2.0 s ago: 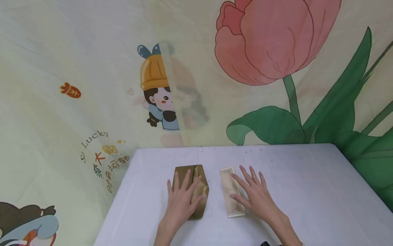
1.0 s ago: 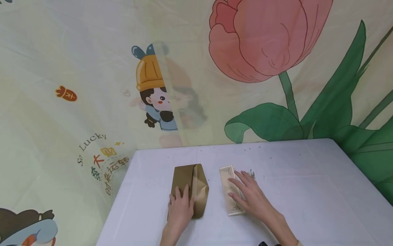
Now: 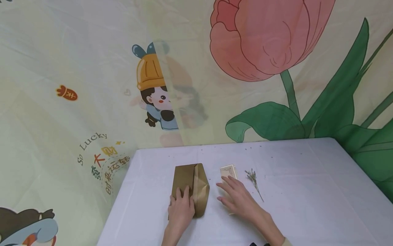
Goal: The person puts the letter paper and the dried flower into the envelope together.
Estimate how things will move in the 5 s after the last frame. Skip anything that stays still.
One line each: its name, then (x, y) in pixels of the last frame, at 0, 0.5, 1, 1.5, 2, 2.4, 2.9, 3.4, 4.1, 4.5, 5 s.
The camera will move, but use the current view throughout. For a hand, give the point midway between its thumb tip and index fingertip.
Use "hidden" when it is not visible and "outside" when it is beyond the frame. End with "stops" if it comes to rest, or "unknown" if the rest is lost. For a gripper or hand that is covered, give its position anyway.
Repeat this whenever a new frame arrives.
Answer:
left hand: (188, 193) (188, 193) (188, 193) (188, 193) (191, 195) (191, 197) (194, 205) (191, 208) stops
right hand: (217, 193) (208, 195) (200, 199) (196, 199) (197, 200) (197, 200) (197, 200) (197, 200) (197, 200) (200, 199) (205, 194)

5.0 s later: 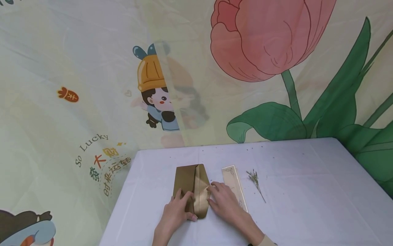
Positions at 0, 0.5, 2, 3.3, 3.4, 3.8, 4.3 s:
right hand: (206, 195) (213, 193) (229, 188) (233, 184) stops

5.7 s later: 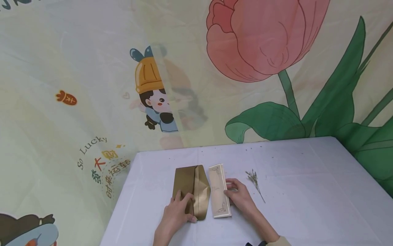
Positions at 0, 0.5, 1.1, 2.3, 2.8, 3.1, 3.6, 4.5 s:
folded cream letter paper: (220, 191) (218, 190) (216, 190) (211, 191) (210, 190) (210, 190) (208, 190) (204, 191)
right hand: (224, 187) (222, 187) (221, 187) (215, 187) (214, 187) (213, 187) (212, 187) (208, 187)

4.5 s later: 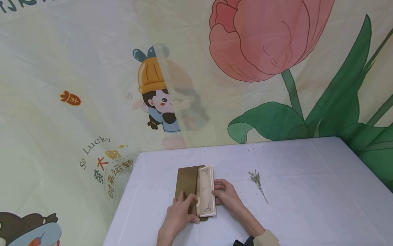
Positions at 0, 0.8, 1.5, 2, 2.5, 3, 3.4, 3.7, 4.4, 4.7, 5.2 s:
folded cream letter paper: (206, 191) (205, 192) (204, 192) (203, 192) (202, 192) (200, 192) (199, 192) (198, 192) (197, 192) (196, 192) hidden
right hand: (211, 188) (209, 190) (208, 190) (206, 191) (205, 192) (203, 192) (200, 193) (199, 194) (196, 196) (193, 194) (193, 197)

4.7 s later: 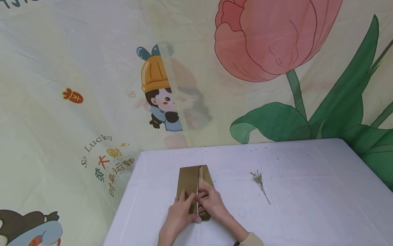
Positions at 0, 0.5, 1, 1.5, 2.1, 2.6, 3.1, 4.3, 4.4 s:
right hand: (195, 194) (195, 197) (196, 198) (203, 198) (209, 197) (214, 194) (222, 187) (254, 182) (254, 184)

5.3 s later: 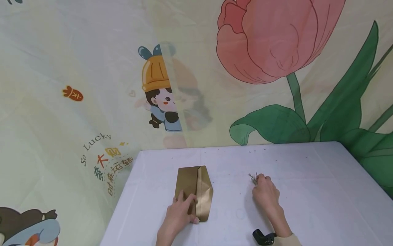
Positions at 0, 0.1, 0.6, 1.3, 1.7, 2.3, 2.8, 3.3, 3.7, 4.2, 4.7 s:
dried flower sprig: (256, 182) (256, 182) (256, 181) (252, 180) (248, 181) (241, 184) (236, 185) (230, 186) (225, 187) (220, 189) (217, 189)
right hand: (258, 185) (258, 185) (257, 184) (256, 183) (251, 183) (243, 186) (238, 187) (232, 188) (228, 189) (222, 190) (218, 192)

